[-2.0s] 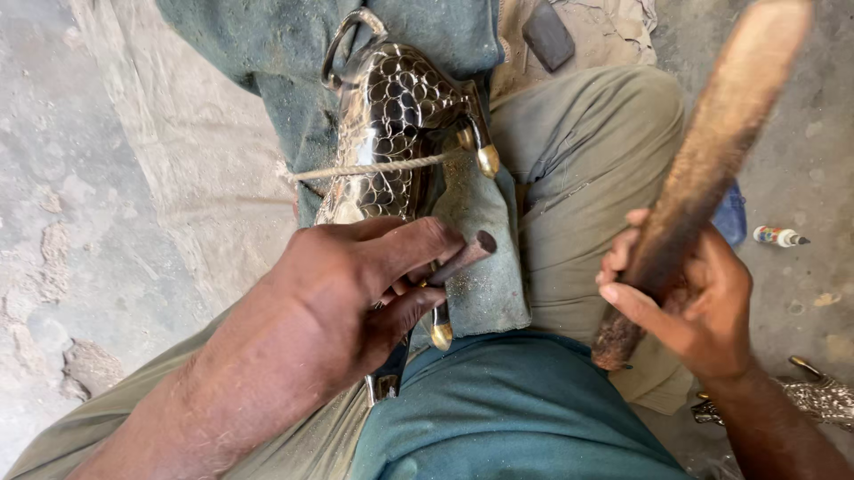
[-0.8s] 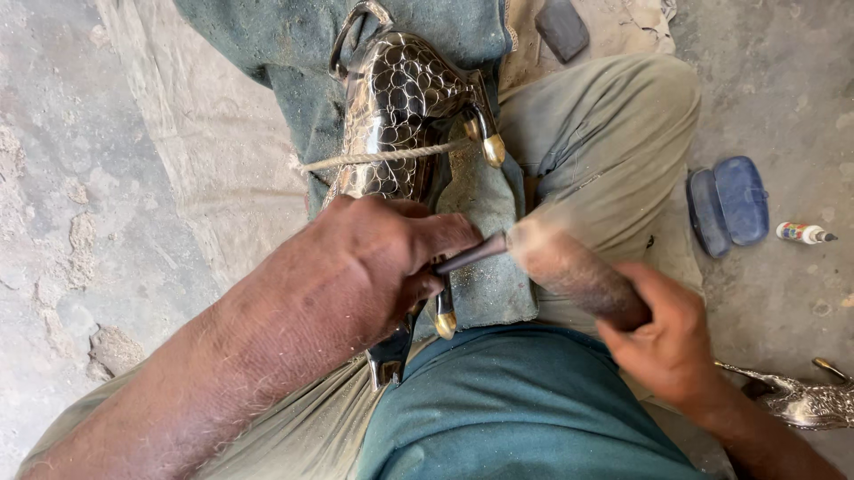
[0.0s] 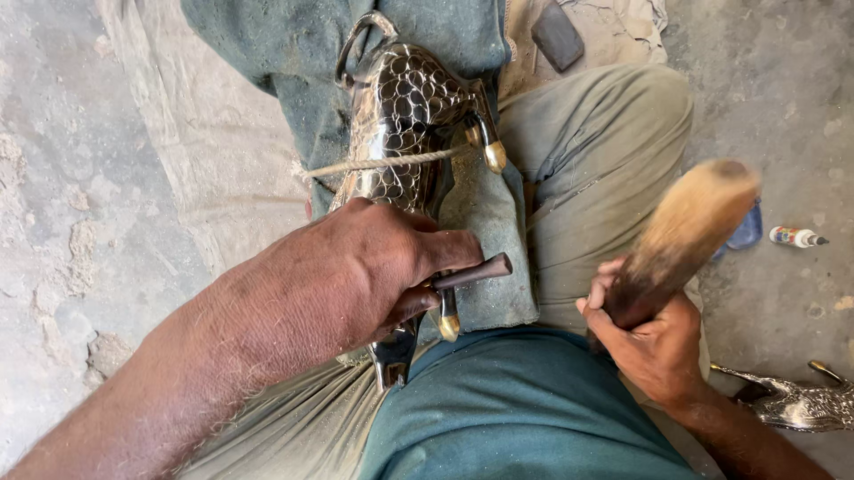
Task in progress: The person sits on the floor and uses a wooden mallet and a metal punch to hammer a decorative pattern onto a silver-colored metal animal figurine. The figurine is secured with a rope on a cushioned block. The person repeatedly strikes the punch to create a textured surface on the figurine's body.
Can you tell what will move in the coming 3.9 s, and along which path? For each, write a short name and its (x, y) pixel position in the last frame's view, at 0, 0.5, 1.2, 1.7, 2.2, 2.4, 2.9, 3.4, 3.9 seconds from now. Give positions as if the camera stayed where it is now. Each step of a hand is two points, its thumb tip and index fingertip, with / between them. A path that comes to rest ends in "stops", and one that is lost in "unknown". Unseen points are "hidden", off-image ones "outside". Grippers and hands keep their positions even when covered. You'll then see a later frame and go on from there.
wooden mallet stick: (674, 251) (579, 301) (603, 298) (777, 233) (796, 232) (852, 199) outside (743, 260) (569, 208)
metal punch: (470, 273) (472, 300) (470, 297) (487, 275) (524, 277) (530, 266) (449, 271) (442, 234) (436, 242)
left hand: (457, 298)/(503, 268) (451, 317)/(500, 282) (442, 321)/(501, 288) (465, 314)/(519, 269) (490, 309)/(539, 271) (491, 303)/(541, 258) (427, 305)/(464, 271) (430, 279)/(441, 237) (420, 280)/(444, 229)
right hand: (591, 301)/(606, 268) (592, 315)/(599, 278) (616, 317)/(626, 274) (646, 281)/(668, 236) (692, 270)/(703, 251) (696, 266)/(724, 219) (694, 240)/(723, 187) (558, 292)/(599, 247) (591, 273)/(609, 231)

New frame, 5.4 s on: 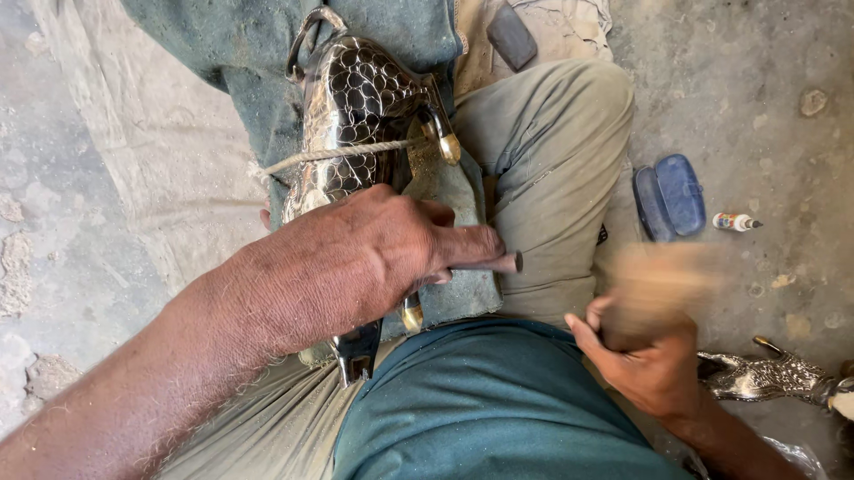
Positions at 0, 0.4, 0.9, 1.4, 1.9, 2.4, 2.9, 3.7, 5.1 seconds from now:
wooden mallet stick: (651, 293) (657, 295) (636, 275) (717, 255) (621, 252) (788, 249) (628, 254) (569, 234) (609, 124)
metal punch: (486, 264) (490, 267) (490, 266) (496, 251) (502, 242) (499, 245) (488, 247) (448, 233) (395, 221)
left hand: (442, 263)/(516, 248) (462, 261)/(530, 251) (465, 254)/(537, 248) (460, 250)/(517, 237) (467, 254)/(519, 225) (465, 257)/(525, 233) (457, 251)/(523, 228) (393, 265)/(450, 215) (392, 262)/(398, 207)
right hand: (574, 326)/(595, 313) (573, 306)/(593, 314) (587, 291)/(608, 283) (606, 275)/(624, 270) (609, 287)/(634, 255) (631, 265)/(670, 243) (647, 271)/(661, 246) (582, 282)/(596, 246) (571, 246)/(583, 220)

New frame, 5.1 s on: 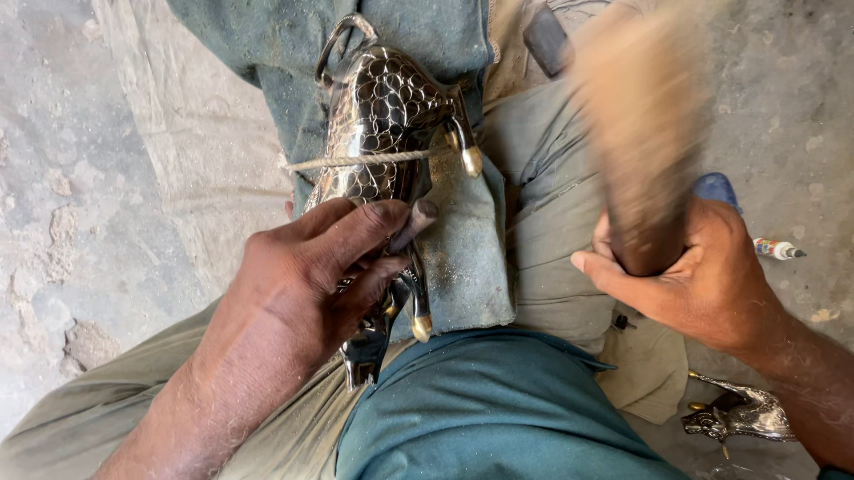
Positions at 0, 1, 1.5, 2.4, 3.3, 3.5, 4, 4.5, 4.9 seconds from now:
wooden mallet stick: (643, 140) (550, 212) (570, 148) (755, 205) (565, 248) (710, 145) (626, 159) (540, 235) (552, 235)
metal punch: (411, 227) (402, 235) (401, 232) (421, 245) (422, 257) (420, 241) (410, 246) (427, 261) (412, 254)
left hand: (405, 267)/(415, 212) (397, 276)/(406, 215) (394, 286)/(400, 225) (423, 285)/(449, 216) (395, 292)/(438, 242) (392, 285)/(418, 233) (408, 288)/(407, 245) (409, 292)/(426, 244) (402, 293)/(413, 242)
right hand: (590, 263)/(605, 238) (609, 267)/(620, 231) (605, 243)/(610, 188) (673, 274)/(686, 219) (623, 280)/(617, 239) (603, 259)/(611, 245) (600, 270)/(605, 230) (622, 265)/(607, 208) (624, 265)/(625, 220)

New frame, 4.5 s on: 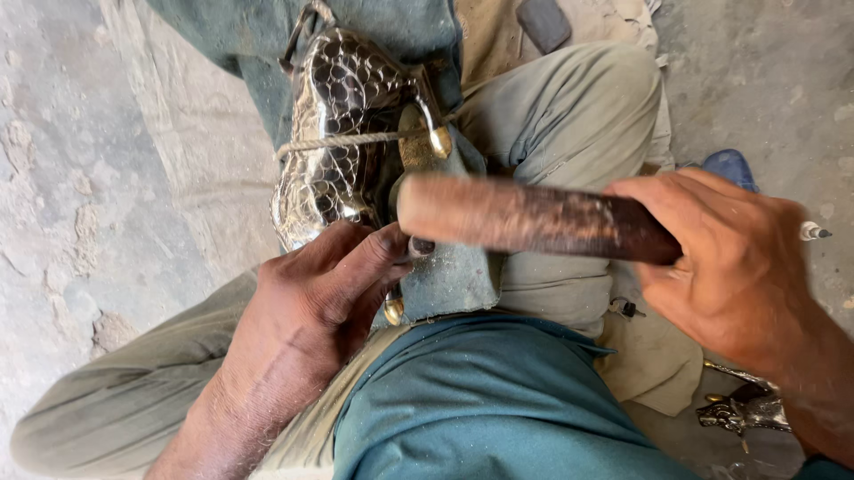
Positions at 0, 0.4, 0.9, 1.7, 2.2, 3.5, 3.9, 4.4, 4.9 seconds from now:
wooden mallet stick: (538, 220) (553, 220) (599, 172) (540, 124) (514, 188) (683, 100) (515, 196) (509, 194) (582, 127)
metal punch: (415, 247) (402, 241) (394, 233) (357, 231) (377, 240) (384, 230) (397, 227) (380, 227) (394, 229)
left hand: (399, 277)/(413, 229) (394, 279)/(403, 228) (400, 266)/(401, 223) (385, 257)/(362, 230) (389, 266)/(376, 233) (396, 266)/(388, 219) (401, 263)/(397, 215) (394, 271)/(382, 227) (406, 274)/(398, 225)
right hand: (624, 248)/(606, 189) (629, 249)/(627, 202) (616, 237)/(627, 192) (617, 202)/(636, 128) (623, 239)/(630, 166) (616, 216)/(629, 167) (619, 242)/(599, 191) (625, 234)/(604, 176) (594, 223)/(606, 170)

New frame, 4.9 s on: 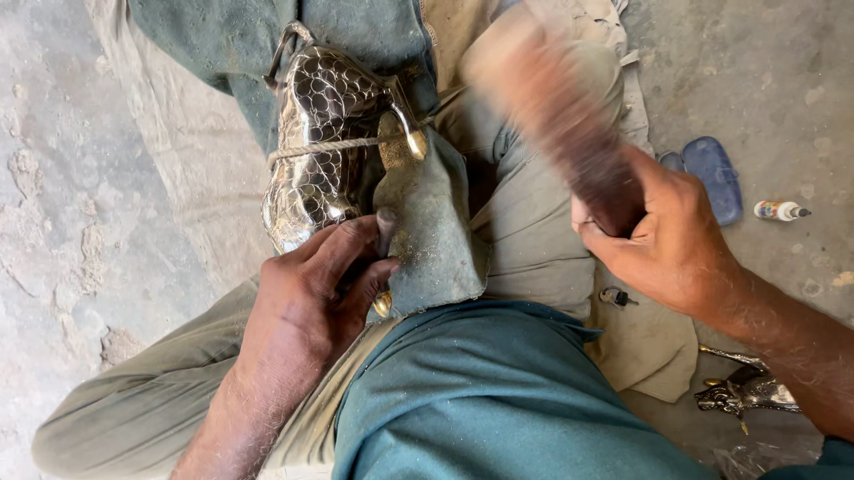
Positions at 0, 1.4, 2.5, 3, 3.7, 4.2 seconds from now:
wooden mallet stick: (560, 123) (601, 164) (588, 169) (593, 194) (597, 196) (544, 246)
metal punch: (384, 229) (254, 268) (281, 302) (366, 223) (391, 229) (392, 247)
left hand: (399, 271)/(388, 224) (328, 273)/(312, 257) (283, 291)/(283, 277) (382, 261)/(377, 214) (387, 264)/(392, 223) (381, 276)/(400, 234)
right hand: (579, 214)/(586, 162) (574, 224)/(579, 188) (561, 223)/(572, 194) (560, 260)/(575, 230) (582, 285)/(620, 234) (610, 304)/(623, 259)

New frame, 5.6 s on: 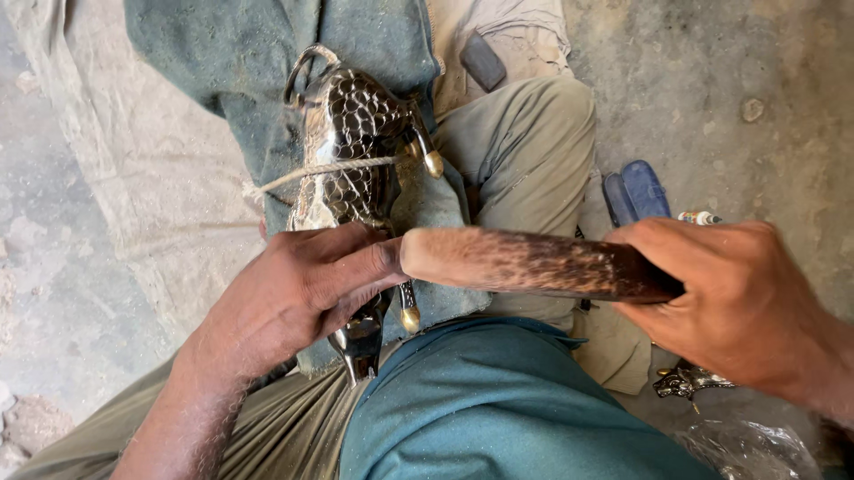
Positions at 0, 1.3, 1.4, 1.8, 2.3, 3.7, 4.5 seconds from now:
wooden mallet stick: (540, 264) (539, 274) (546, 266) (530, 275) (559, 254) (515, 226) (396, 98)
metal punch: (398, 267) (397, 266) (401, 270) (391, 270) (409, 264) (336, 427) (281, 392)
patterned metal bull figurine: (344, 197) (344, 197) (344, 197) (344, 197) (344, 197) (342, 215) (333, 213)
left hand: (392, 288)/(411, 254) (398, 297)/(403, 256) (392, 299)/(408, 256) (396, 293)/(404, 253) (399, 297)/(410, 257) (368, 369)/(335, 380) (329, 338)/(286, 354)
right hand: (605, 303)/(614, 261) (607, 298)/(617, 257) (595, 305)/(607, 255) (612, 309)/(629, 278) (594, 300)/(609, 242) (501, 268)/(512, 252) (392, 179)/(409, 142)

